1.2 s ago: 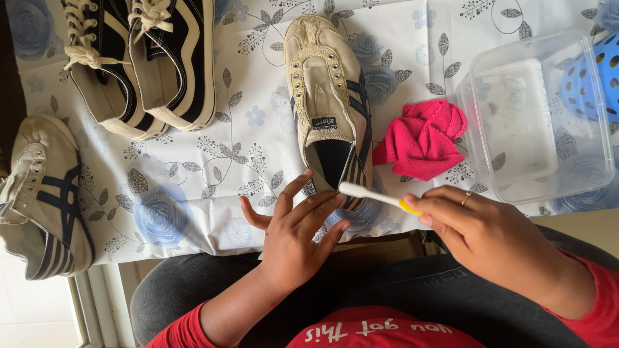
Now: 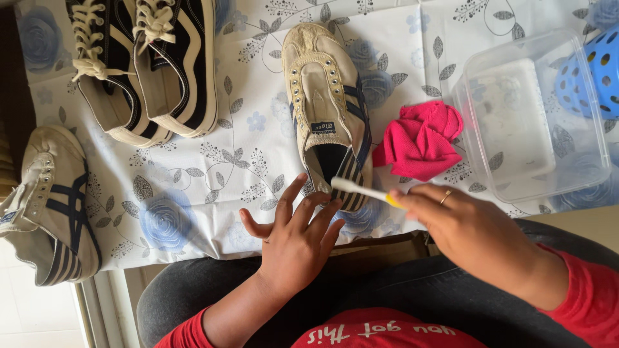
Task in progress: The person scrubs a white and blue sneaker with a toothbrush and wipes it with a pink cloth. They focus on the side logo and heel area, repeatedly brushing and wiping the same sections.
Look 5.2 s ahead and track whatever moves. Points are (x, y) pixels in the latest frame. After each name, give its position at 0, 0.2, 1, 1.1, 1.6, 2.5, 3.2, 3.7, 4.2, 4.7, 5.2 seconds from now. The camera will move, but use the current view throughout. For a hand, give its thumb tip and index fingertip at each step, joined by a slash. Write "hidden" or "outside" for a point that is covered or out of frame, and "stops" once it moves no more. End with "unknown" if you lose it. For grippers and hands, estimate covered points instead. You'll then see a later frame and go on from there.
white sneaker with blue stripes: (327, 116) (328, 115) (328, 114) (327, 115) (327, 117) (328, 120) (327, 121) (311, 158) (311, 150) (310, 145) (313, 143)
white and yellow toothbrush: (389, 198) (397, 180) (389, 201) (398, 182) (412, 176) (415, 176) (418, 172) (425, 171) (431, 167) (436, 168) (550, 131)
left hand: (337, 218)/(337, 203) (338, 218)/(336, 204) (342, 220)/(338, 207) (342, 221)/(340, 206) (345, 189)/(341, 182) (316, 135)/(322, 117) (304, 126)/(312, 115) (288, 124)/(286, 123) (303, 135)/(294, 123) (354, 189)/(333, 188) (354, 186)/(330, 195)
right hand: (423, 218)/(396, 195) (423, 202)/(404, 178) (424, 217)/(395, 197) (432, 203)/(404, 182) (436, 201)/(418, 171) (434, 203)/(417, 170) (439, 200)/(421, 168) (448, 200)/(432, 166) (452, 195)/(439, 163) (456, 197)/(442, 163) (585, 166)/(565, 123)

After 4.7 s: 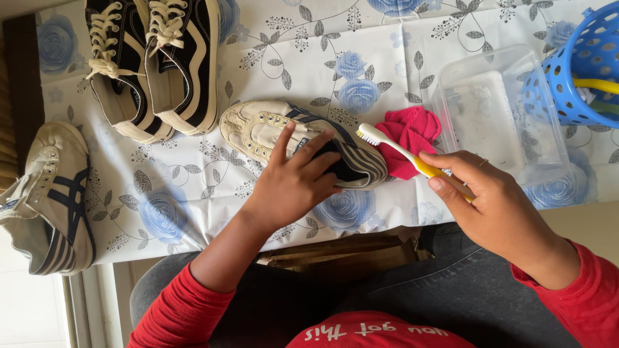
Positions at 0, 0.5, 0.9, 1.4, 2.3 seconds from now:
white sneaker with blue stripes: (303, 141) (306, 140) (312, 144) (316, 141) (317, 139)
white and yellow toothbrush: (415, 160) (516, 131) (510, 136) (511, 139) (500, 140)
left hand: (343, 184)/(324, 182) (343, 181)/(321, 189) (341, 187)/(336, 180) (335, 179)/(327, 182) (344, 187)/(342, 176)
right hand: (433, 186)/(420, 156) (547, 161)/(529, 124) (556, 176)/(526, 134) (545, 169)/(528, 169) (536, 182)/(511, 142)

